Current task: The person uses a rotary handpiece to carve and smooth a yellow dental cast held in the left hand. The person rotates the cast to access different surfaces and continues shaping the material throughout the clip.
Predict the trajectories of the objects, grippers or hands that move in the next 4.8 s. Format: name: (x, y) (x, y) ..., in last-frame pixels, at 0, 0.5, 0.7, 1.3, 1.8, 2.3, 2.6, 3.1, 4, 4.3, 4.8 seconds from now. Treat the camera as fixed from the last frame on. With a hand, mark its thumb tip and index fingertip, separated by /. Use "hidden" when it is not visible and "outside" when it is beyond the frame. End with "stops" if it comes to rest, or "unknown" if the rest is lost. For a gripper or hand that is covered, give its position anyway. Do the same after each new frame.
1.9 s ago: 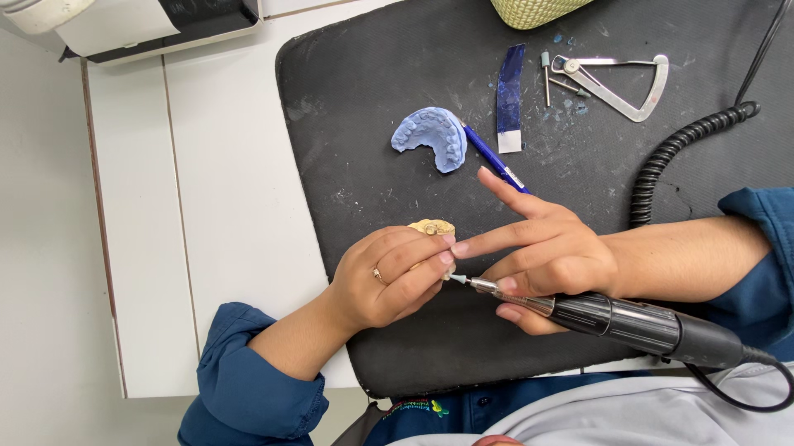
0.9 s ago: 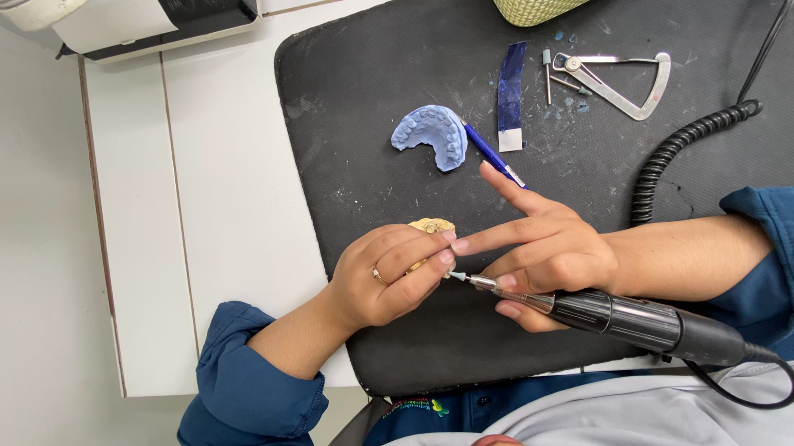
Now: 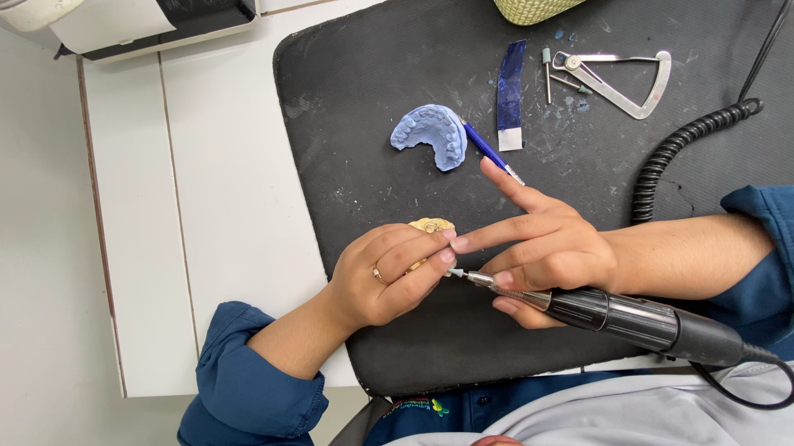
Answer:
right hand: (494, 289)/(510, 280) (493, 286)/(508, 277) (491, 285)/(504, 277) (493, 285)/(506, 276) (491, 284)/(507, 276) (494, 286)/(510, 277) (495, 280)/(508, 271) (495, 281)/(510, 269) (493, 279)/(502, 266) stops

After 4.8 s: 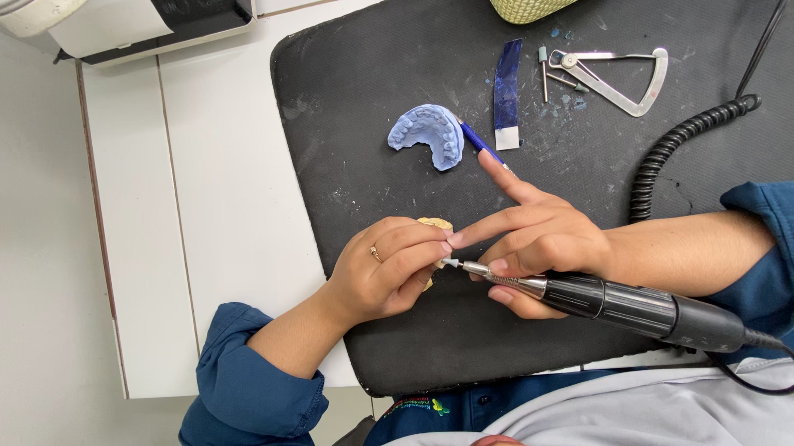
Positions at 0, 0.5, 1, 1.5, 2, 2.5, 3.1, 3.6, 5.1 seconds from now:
black rotary handpiece: (614, 304) (614, 305) (613, 301) (613, 306) (604, 315) (598, 318) (621, 316) (617, 318) (606, 317)
right hand: (489, 280)/(498, 266) (489, 276)/(503, 266) (490, 275)/(499, 263) (489, 281)/(502, 269) (484, 282)/(502, 274) (482, 278)/(500, 271) (503, 287)/(519, 270) (497, 286)/(510, 271) (487, 278)/(502, 274)

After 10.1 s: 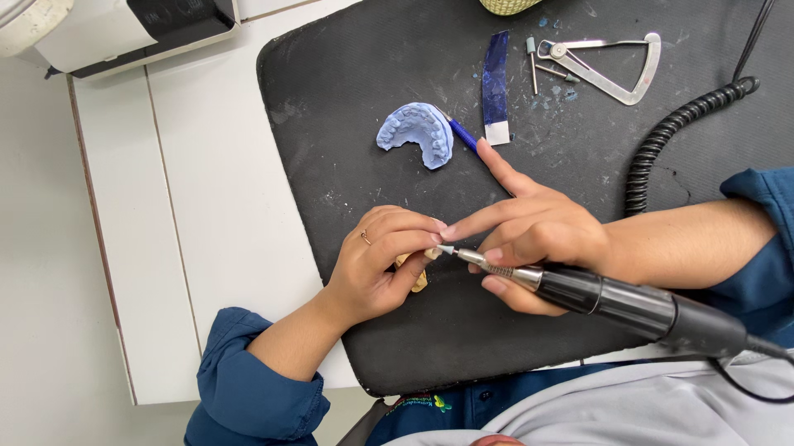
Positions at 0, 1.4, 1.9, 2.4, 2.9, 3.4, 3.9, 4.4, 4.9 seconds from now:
black rotary handpiece: (605, 299) (649, 194) (649, 191) (648, 191) (648, 192) (647, 194) (645, 195) (645, 194) (640, 200)
small tooth-colored dental bridge: (432, 253) (423, 232) (424, 233) (418, 232) (424, 232) (428, 234) (425, 233) (431, 235) (432, 237)
left hand: (436, 252)/(432, 242) (425, 235)/(420, 225) (427, 237)/(424, 231) (419, 240)/(421, 227) (427, 243)/(429, 225) (424, 240)/(432, 228) (411, 229)/(424, 198) (429, 243)/(429, 230) (430, 242)/(431, 228)
right hand: (489, 271)/(499, 258) (528, 170)/(546, 159) (528, 170)/(545, 159) (527, 170)/(545, 159) (526, 172)/(544, 160) (526, 172)/(543, 161) (524, 175)/(542, 163) stops

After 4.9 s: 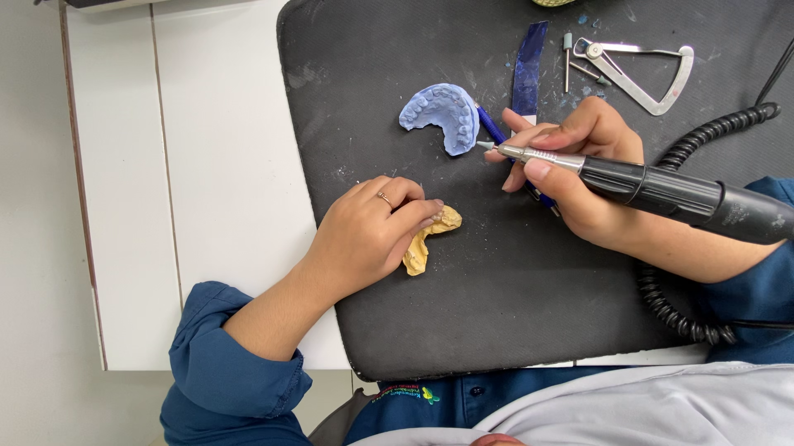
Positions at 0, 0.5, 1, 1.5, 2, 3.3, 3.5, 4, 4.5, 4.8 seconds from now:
black rotary handpiece: (648, 190) (588, 277) (574, 272) (577, 264) (573, 257) (608, 299) (621, 281) (621, 268) (616, 269) (614, 268)
small tooth-colored dental bridge: (435, 217) (437, 216) (439, 215) (436, 217) (434, 213) (429, 229) (433, 236) (440, 245) stops
yellow dental cast: (423, 237) (422, 237) (421, 235) (420, 235) (418, 233) (433, 211) stops
left hand: (432, 221)/(436, 207) (435, 219)/(434, 207) (433, 217)/(434, 209) (433, 217)/(432, 207) (433, 215)/(432, 205) (416, 229)/(430, 212) (422, 233)/(438, 212) (431, 240)/(443, 226) stops
right hand: (532, 160)/(551, 152) (480, 250)/(498, 227) (473, 243)/(487, 215) (476, 236)/(493, 212) (474, 231)/(490, 207) (496, 270)/(509, 250) (508, 264)/(520, 246) (506, 265)/(516, 250) (499, 268)/(513, 255) (499, 268)/(512, 254)

